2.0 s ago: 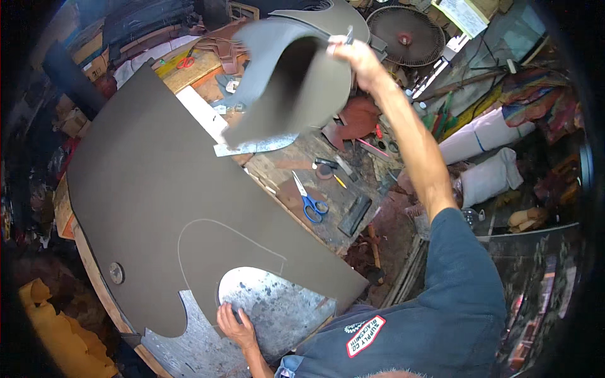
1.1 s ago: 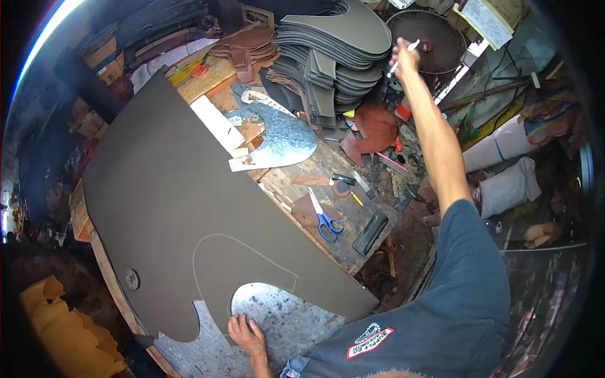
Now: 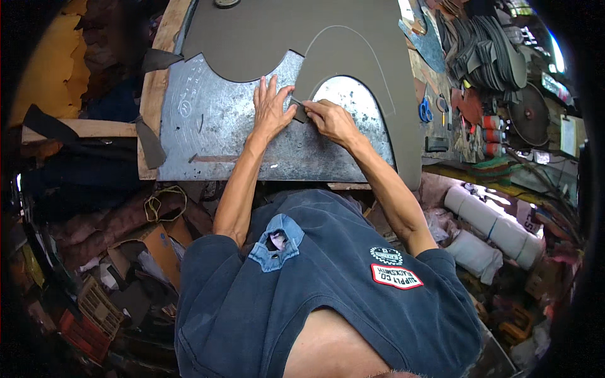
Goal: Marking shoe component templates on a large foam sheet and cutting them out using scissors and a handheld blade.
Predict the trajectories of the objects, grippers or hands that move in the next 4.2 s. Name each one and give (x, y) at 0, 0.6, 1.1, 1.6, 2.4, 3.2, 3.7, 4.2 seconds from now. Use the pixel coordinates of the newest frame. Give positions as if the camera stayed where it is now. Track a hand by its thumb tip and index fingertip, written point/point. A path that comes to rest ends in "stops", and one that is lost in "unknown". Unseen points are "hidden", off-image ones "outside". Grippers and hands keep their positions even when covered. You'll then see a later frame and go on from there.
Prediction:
large grey foam sheet: (284, 24) (284, 29) (291, 17) (308, 17) stops
metal-handled cutting blade: (307, 108) (316, 114) (312, 112) (411, 184) (431, 208) (305, 54) (304, 51) (320, 32)
left hand: (293, 106)/(291, 88) (291, 103)/(293, 95) (289, 100)/(293, 93) (300, 108)/(297, 94) (306, 79)/(297, 64) (313, 64)/(289, 44) (308, 62)/(289, 46) (305, 65)/(289, 47)
right hand: (314, 114)/(308, 103) (326, 122)/(319, 114) (322, 126)/(307, 111) (406, 188)/(412, 175) (441, 193)/(440, 193) (312, 49)/(303, 48) (311, 47)/(303, 46) (325, 30)/(317, 29)

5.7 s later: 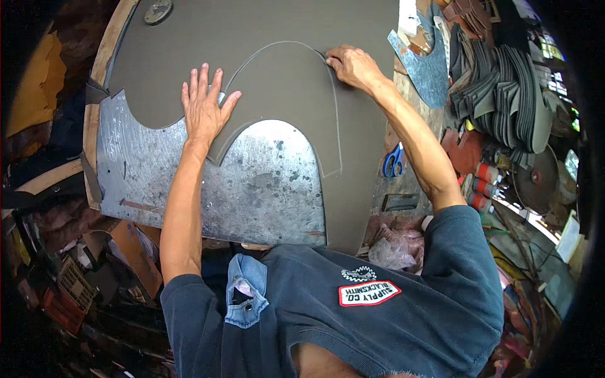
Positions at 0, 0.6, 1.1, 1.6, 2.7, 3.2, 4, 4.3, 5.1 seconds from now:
curved grey foam cutout: hidden hidden hidden hidden (290, 89) (290, 89) (290, 89) (293, 79) (278, 91)
metal-handled cutting blade: (327, 58) (336, 83) (335, 98) (342, 175) (331, 175) (333, 172) (365, 161) (267, 171) (320, 220)
left hand: (237, 94)/(220, 71) (243, 89)/(228, 64) (324, 94)/(326, 64) (322, 93)/(325, 62) (322, 183)/(318, 167) (319, 180)/(316, 171) (294, 173)/(292, 161) (211, 135)/(208, 120) (259, 90)/(279, 68)
right hand: (331, 60)/(329, 56) (338, 85)/(340, 83) (338, 101)/(340, 98) (346, 179)/(348, 177) (344, 179)/(337, 170) (347, 174)/(342, 166) (367, 169)/(363, 160) (277, 181)/(270, 169) (297, 214)/(326, 201)

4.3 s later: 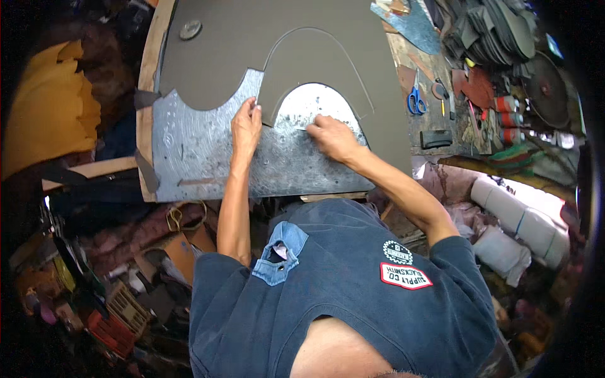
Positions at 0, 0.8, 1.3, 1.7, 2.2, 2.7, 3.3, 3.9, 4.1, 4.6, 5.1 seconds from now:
curved grey foam cutout: (310, 57) (302, 59) (346, 70) outside (516, 23) stops
metal-handled cutting blade: (310, 130) (362, 122) (399, 54) (515, 29) (517, 62) (470, 69) (413, 57) (409, 61) stops
left hand: (257, 107)/(251, 98) (288, 46)/(297, 32) (288, 54)/(287, 25) (286, 120)/(272, 101) (279, 125)/(268, 108) (284, 120)/(272, 103) (282, 123)/(271, 107) (298, 118)/(284, 103) (296, 122)/(284, 104) (243, 125)/(234, 111) (323, 147)/(327, 132)
right hand: (321, 136)/(312, 128) (340, 122)/(355, 91) (394, 58)/(389, 48) (516, 11)/(516, 11) (525, 50)/(525, 53) (468, 66)/(468, 71) (411, 64)/(415, 55) (387, 72)/(391, 61) (364, 124)/(366, 105) (392, 205)/(407, 193) (387, 209)/(389, 194)

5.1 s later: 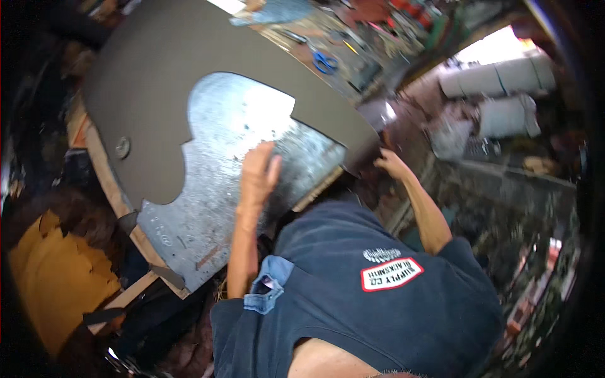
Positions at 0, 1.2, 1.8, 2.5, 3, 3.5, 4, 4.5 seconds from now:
large grey foam sheet: (165, 61) (118, 99) (111, 95) (135, 77) (146, 82) (129, 108) (166, 139) (136, 124)
left hand: (272, 160)/(265, 147) (325, 177)/(319, 161) (329, 184)/(340, 153) (352, 161)/(347, 156) (350, 129)/(344, 124) (316, 195)/(293, 129) (78, 166)/(82, 154) (97, 158)/(104, 141)
right hand: (374, 161)/(366, 148) (368, 140)/(362, 142) (384, 175)/(381, 168) (363, 187)/(356, 181) (386, 186)/(381, 185) (326, 151)/(309, 132) (317, 217)/(313, 208) (377, 201)/(376, 202)

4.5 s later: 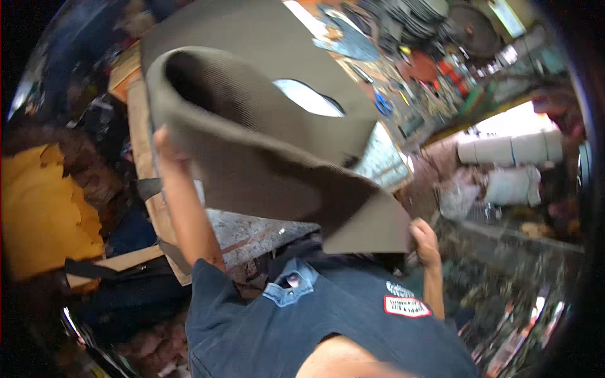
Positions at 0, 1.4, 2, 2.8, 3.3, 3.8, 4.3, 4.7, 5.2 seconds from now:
large grey foam sheet: (255, 80) (259, 82) (231, 84) (243, 72) (240, 69) (244, 71) (252, 62) (254, 55) (239, 64)
left hand: (189, 89)/(198, 80) outside (115, 24)/(111, 26) (154, 28)/(154, 30) outside/(145, 6) (296, 88)/(307, 94) (280, 59)/(277, 68) (272, 90)/(252, 81) (376, 132)/(388, 113)
right hand: (412, 229)/(409, 231) (375, 225)/(372, 224) (379, 200)/(373, 193) (339, 136)/(334, 128) (311, 93)/(313, 89) (309, 117)/(312, 105) (381, 236)/(381, 233) (404, 187)/(398, 187) (393, 221)/(389, 205)

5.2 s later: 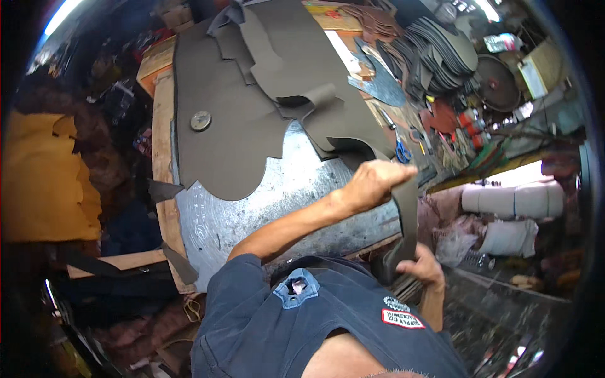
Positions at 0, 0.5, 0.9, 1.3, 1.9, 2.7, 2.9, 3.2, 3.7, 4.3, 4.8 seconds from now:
large grey foam sheet: (269, 85) (276, 91) (279, 101) (268, 96) stops
round metal weight: (200, 121) (200, 121) (200, 121) (200, 121) (199, 127) (339, 200) (383, 149) (402, 106) hidden hidden (412, 100)
left hand: (396, 184)/(411, 169) (295, 107)/(290, 84) (278, 81)/(281, 79) (215, 70)/(194, 63) (217, 125)/(194, 116) (339, 216)/(332, 183) (332, 216)/(324, 188) (309, 236)/(295, 213) (282, 216)/(271, 209) (180, 188)/(179, 181) (172, 200)/(172, 207)
right hand: (396, 266)/(394, 251) (390, 252)/(388, 249) (378, 214)/(376, 211) (342, 48)/(353, 36) (344, 189)/(343, 173) (336, 197)/(334, 181) (389, 147)/(389, 136) (403, 101)/(406, 100) (408, 103)/(406, 103) (406, 170)/(403, 164) (397, 154)/(399, 148)

